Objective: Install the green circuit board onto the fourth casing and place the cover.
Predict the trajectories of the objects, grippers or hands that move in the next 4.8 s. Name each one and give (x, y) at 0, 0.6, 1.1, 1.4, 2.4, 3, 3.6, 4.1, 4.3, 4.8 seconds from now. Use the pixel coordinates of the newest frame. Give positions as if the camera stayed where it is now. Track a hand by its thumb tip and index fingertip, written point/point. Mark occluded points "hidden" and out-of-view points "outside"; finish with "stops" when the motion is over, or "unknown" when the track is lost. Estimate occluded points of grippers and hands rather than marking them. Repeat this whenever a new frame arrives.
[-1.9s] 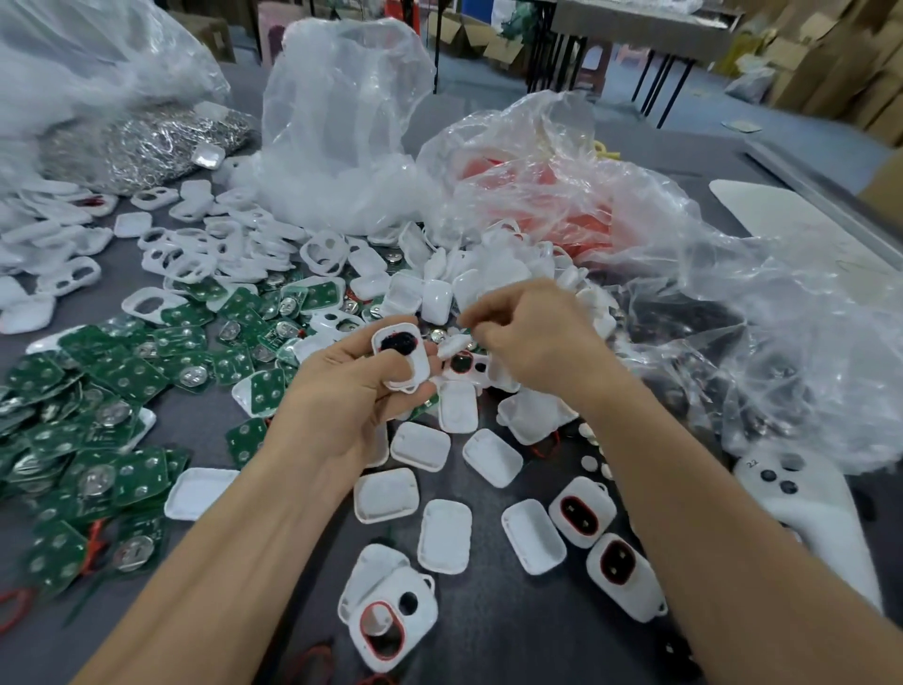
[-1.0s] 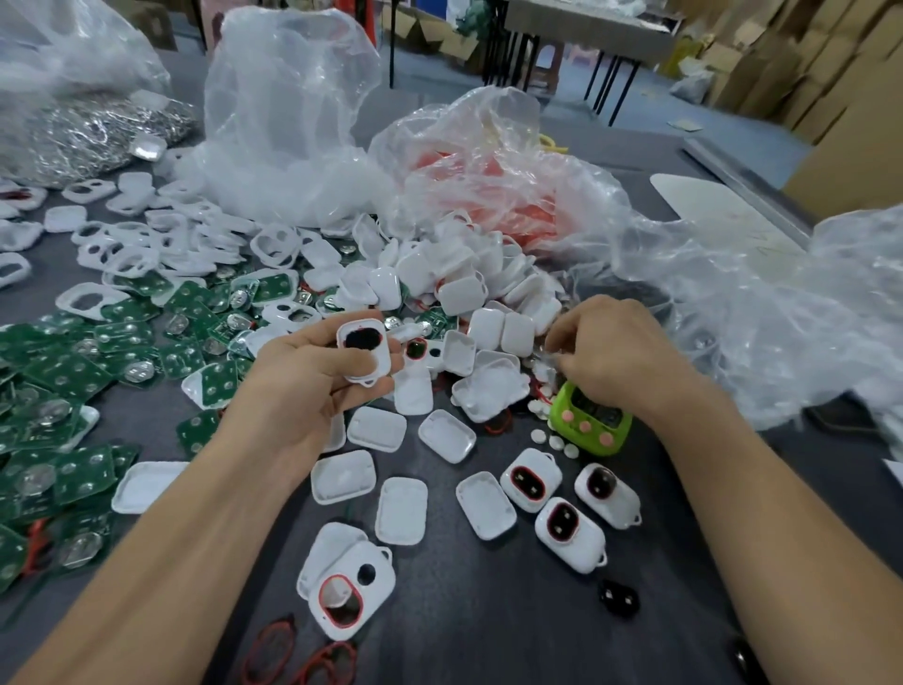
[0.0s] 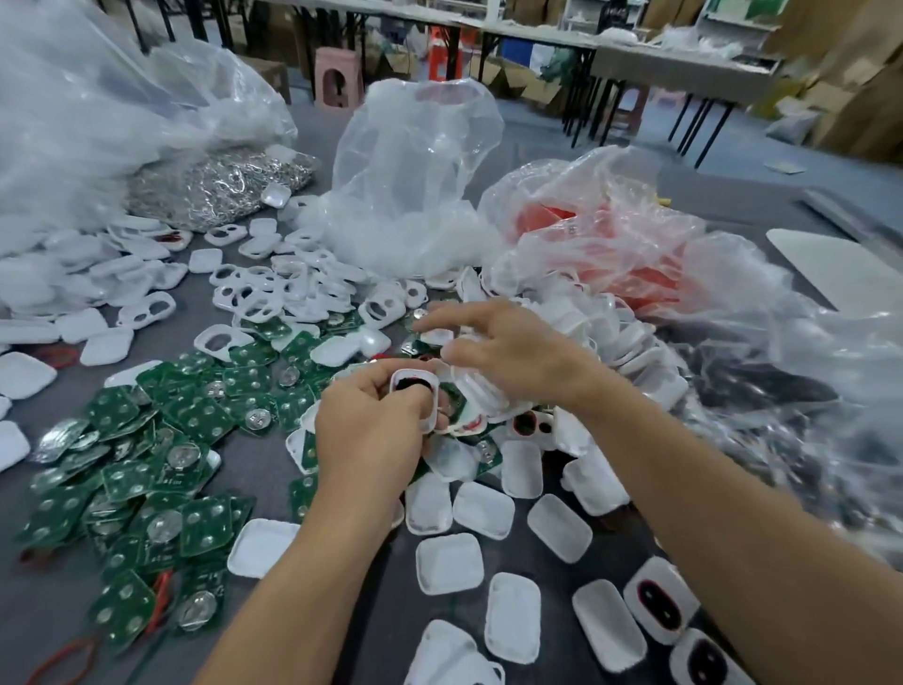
white casing with red-rimmed black window: (415, 395) (437, 407) (470, 417) (524, 452) (561, 470) (561, 473) (566, 478) (559, 470) (559, 464) (427, 367)
translucent white insert: hidden hidden (583, 376) (610, 388) (566, 469) (566, 473) (565, 473) (558, 466) (557, 460) (427, 366)
left hand: (422, 408)/(444, 366) (436, 421)/(467, 385) (477, 436)/(506, 401) (522, 474)/(557, 445) (552, 466)/(573, 427) (547, 467)/(576, 439) (560, 472)/(581, 438) (548, 465)/(575, 420) (553, 461)/(578, 424) (407, 357)/(451, 329)
right hand: (449, 345)/(417, 323) (544, 372)/(544, 401) (596, 359)/(605, 348) (631, 389)/(648, 381) (564, 453)/(573, 441) (563, 450)/(575, 435) (556, 447)/(575, 435) (563, 429)/(562, 422) (572, 412)/(564, 419) (501, 405)/(479, 399)

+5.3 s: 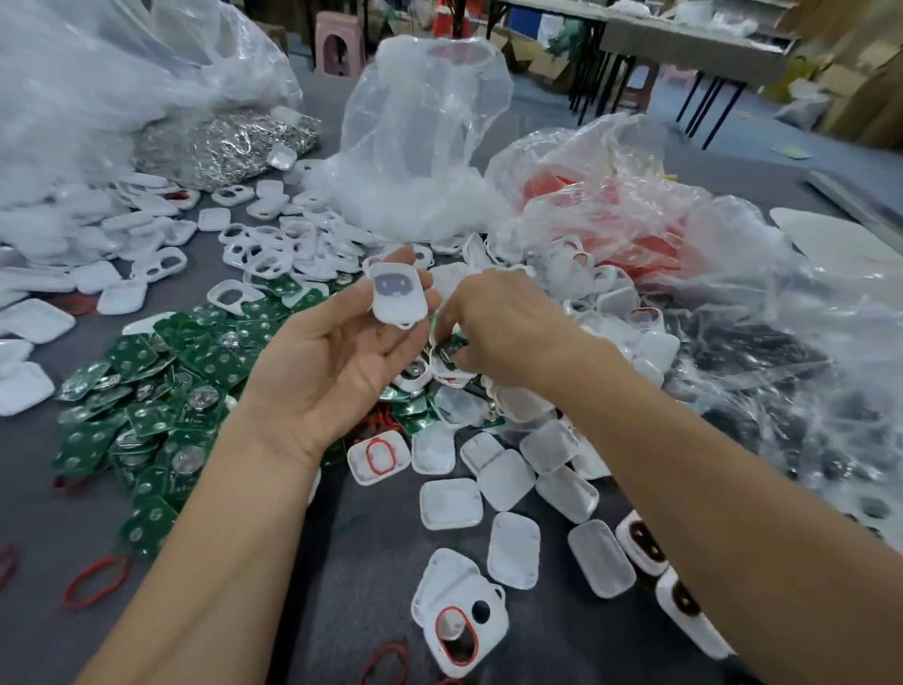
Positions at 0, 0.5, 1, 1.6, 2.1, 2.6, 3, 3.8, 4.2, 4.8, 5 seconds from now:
white casing with red-rimmed black window: (398, 294) (520, 373) (549, 401) (553, 416) (554, 421) (560, 423) (559, 426) (552, 423) (547, 420) stops
translucent white insert: (398, 292) (520, 371) (549, 400) (552, 400) hidden hidden hidden hidden hidden hidden hidden
green circuit board with coin cell: (451, 343) (582, 380) (600, 386) (574, 410) (562, 418) (563, 420) (562, 421) (555, 419) (549, 416) stops
left hand: (379, 286)/(416, 260) (512, 359)/(543, 340) (546, 390)/(571, 378) (553, 400)/(580, 392) (551, 402)/(585, 402) (557, 403)/(587, 400) (557, 403)/(589, 403) (558, 440)/(578, 408) (548, 433)/(576, 401) stops
right hand: (450, 338)/(428, 334) (559, 404)/(577, 381) (618, 382)/(622, 369) (585, 394)/(595, 398) (576, 393)/(582, 400) (578, 395)/(581, 400) (575, 392)/(582, 400) (610, 363)/(601, 397) (577, 395)/(580, 396) (573, 391)/(570, 406) (570, 394)/(568, 407)

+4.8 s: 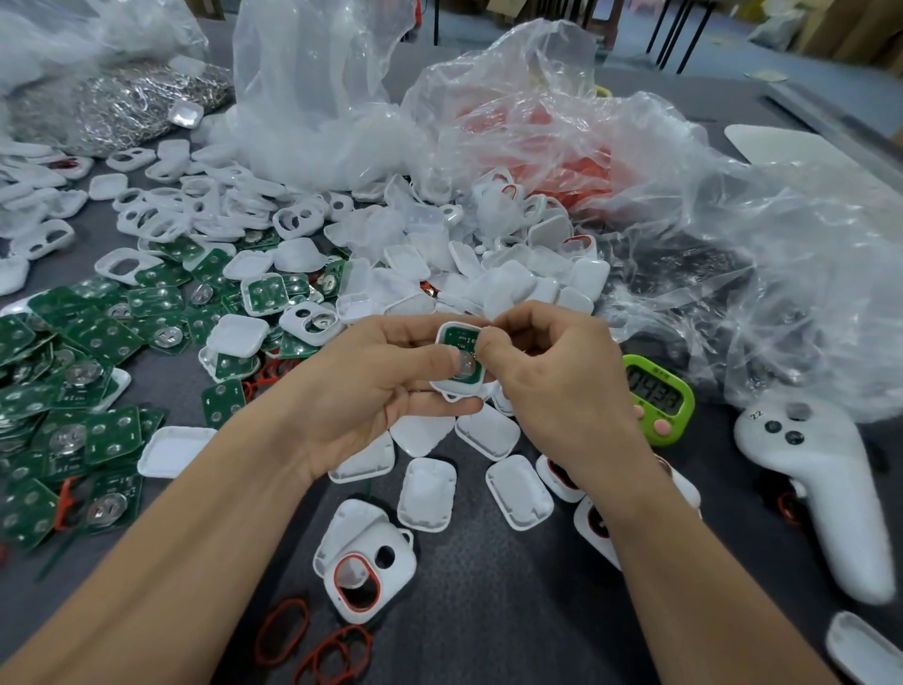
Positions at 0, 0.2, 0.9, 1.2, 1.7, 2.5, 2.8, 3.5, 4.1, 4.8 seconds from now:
left hand: (459, 365)/(490, 336) (459, 367)/(489, 339) (459, 347)/(487, 333) (461, 365)/(486, 342) (457, 349)/(485, 332) (439, 325)/(485, 322) (439, 320)/(487, 325) (457, 371)/(487, 340) (462, 378)/(497, 343) (448, 356)/(476, 339)
right hand: (484, 327)/(484, 343) (480, 330)/(481, 344) (468, 326)/(471, 342) (463, 342)/(468, 354) (465, 331)/(467, 342) (462, 362)/(459, 337) (460, 363)/(456, 334) (514, 308)/(512, 294) (472, 342)/(473, 321) (456, 363)/(455, 319)

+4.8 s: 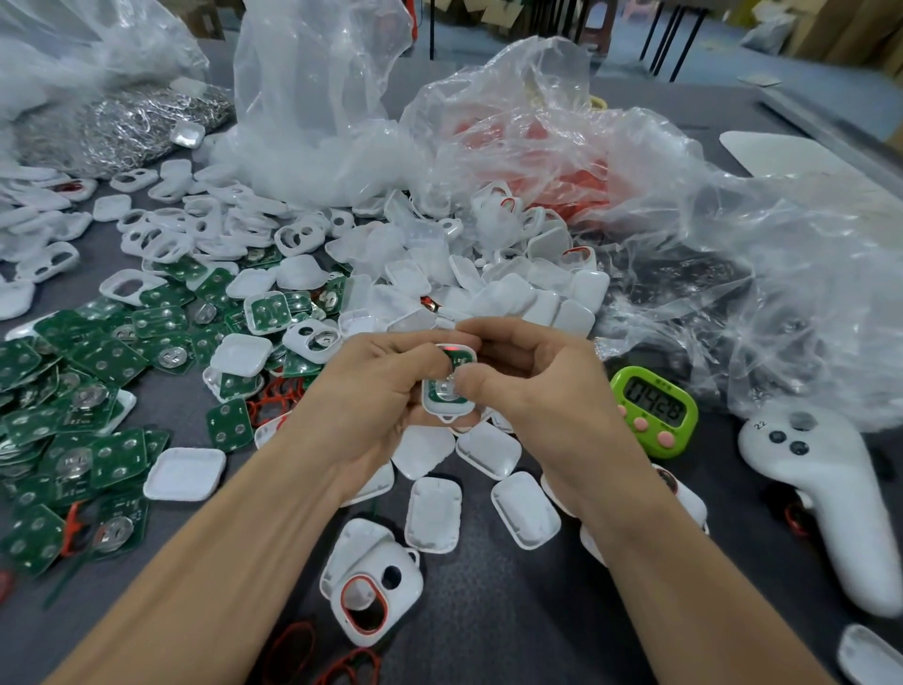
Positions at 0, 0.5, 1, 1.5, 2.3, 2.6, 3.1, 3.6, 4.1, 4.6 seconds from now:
white casing with red-rimmed black window: (449, 381) (456, 378) (393, 339) (356, 318) (402, 341) (404, 341) (410, 342) (407, 348) (429, 354) (428, 349)
green circuit board with coin cell: (450, 376) (458, 368) (392, 333) (355, 313) (401, 335) (406, 335) (409, 336) (404, 346) hidden hidden
white plastic back cover: hidden hidden hidden (443, 360) (470, 287) (470, 283) (472, 296) (432, 341) stops
left hand: (450, 372)/(479, 355) (457, 371)/(490, 352) (390, 329)/(417, 309) (349, 312)/(368, 287) (394, 333)/(425, 311) (399, 333)/(431, 315) (404, 336)/(433, 317) (398, 320)/(434, 312) (412, 329)/(447, 312) (438, 328)/(458, 303)
right hand: (459, 379)/(457, 335) (448, 392)/(444, 343) (544, 299)/(513, 281) (448, 375)/(416, 344) (483, 304)/(469, 280) (499, 289)/(477, 279) (484, 305)/(465, 275) (449, 336)/(438, 310) (444, 333)/(442, 301) (442, 319)/(437, 329)

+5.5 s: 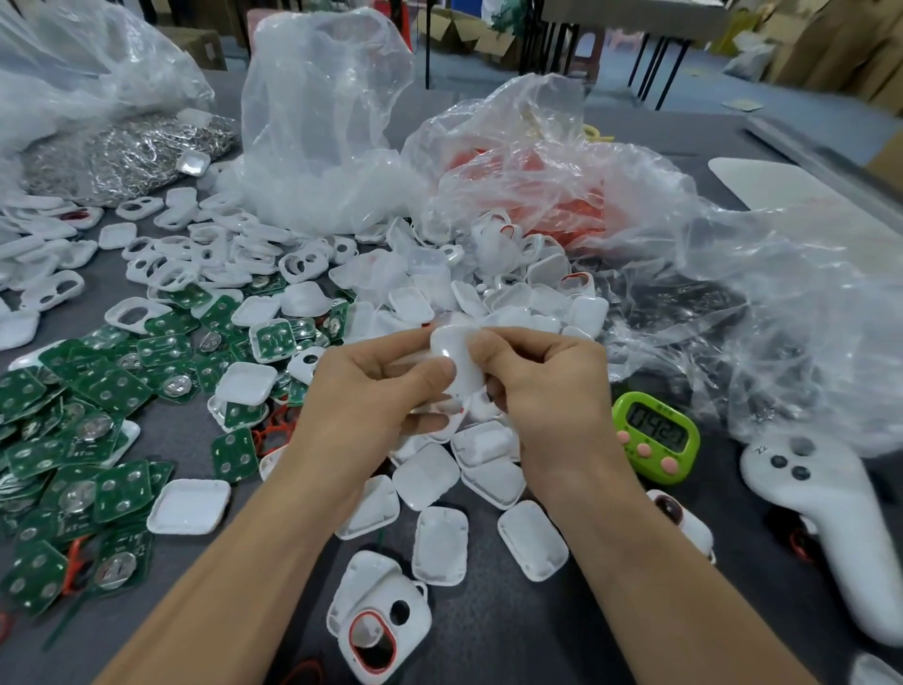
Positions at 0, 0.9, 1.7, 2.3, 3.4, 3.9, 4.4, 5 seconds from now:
white casing with red-rimmed black window: (456, 363) (443, 362) (437, 353) (445, 357) (443, 357) (458, 362) (441, 366) (450, 362)
white plastic back cover: (456, 359) (443, 358) (437, 350) (445, 353) (443, 345) hidden hidden hidden
left hand: (446, 367)/(452, 334) (429, 371)/(441, 348) (442, 365)/(445, 336) (461, 381)/(451, 329) (444, 361)/(447, 324) (451, 376)/(465, 331) (444, 347)/(442, 336) (447, 357)/(455, 330)
right hand: (467, 340)/(462, 345) (458, 379)/(439, 355) (460, 355)/(456, 335) (469, 347)/(455, 355) (450, 370)/(443, 370) (463, 376)/(467, 379) (451, 375)/(444, 373) (461, 366)/(452, 370)

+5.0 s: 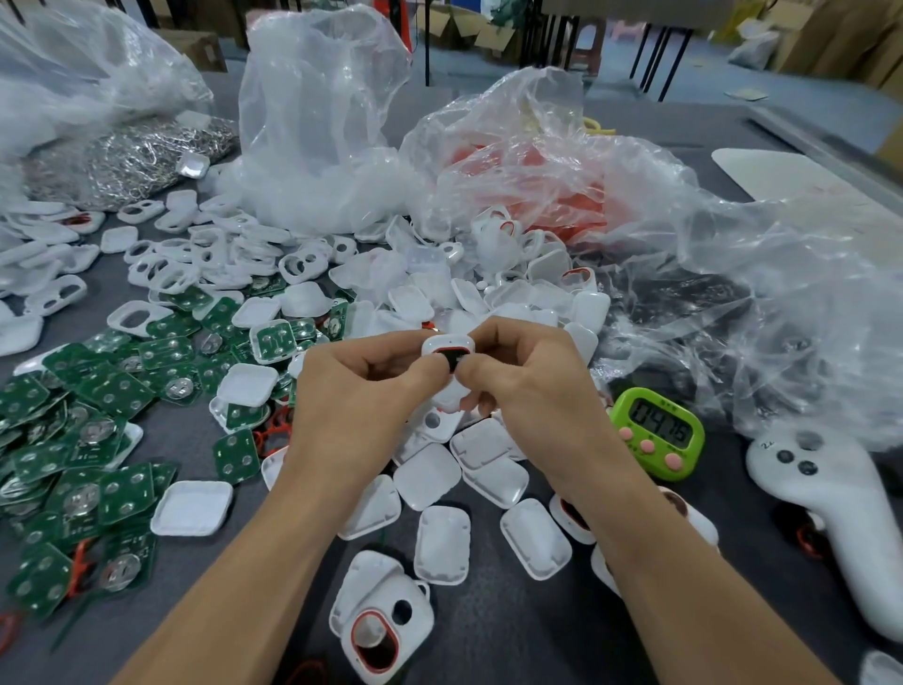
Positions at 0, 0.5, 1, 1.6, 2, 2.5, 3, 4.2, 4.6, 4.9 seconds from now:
white casing with red-rimmed black window: (449, 360) (442, 365) (451, 359) (449, 348) (448, 340) (449, 363) (445, 360) (457, 367) (629, 515) hidden
left hand: (445, 356)/(453, 328) (453, 348)/(448, 333) (457, 356)/(452, 339) (441, 363)/(436, 323) (448, 377)/(453, 335) (449, 362)/(446, 342) (431, 353)/(444, 332) (442, 357)/(453, 330) (402, 361)/(408, 318) (384, 380)/(405, 332)
right hand: (460, 365)/(451, 369) (458, 379)/(445, 374) (454, 374)/(449, 369) (470, 357)/(459, 340) (478, 341)/(470, 325) (461, 371)/(454, 355) (447, 370)/(453, 368) (454, 401)/(451, 375) (613, 456)/(619, 431) (456, 379)/(423, 329)

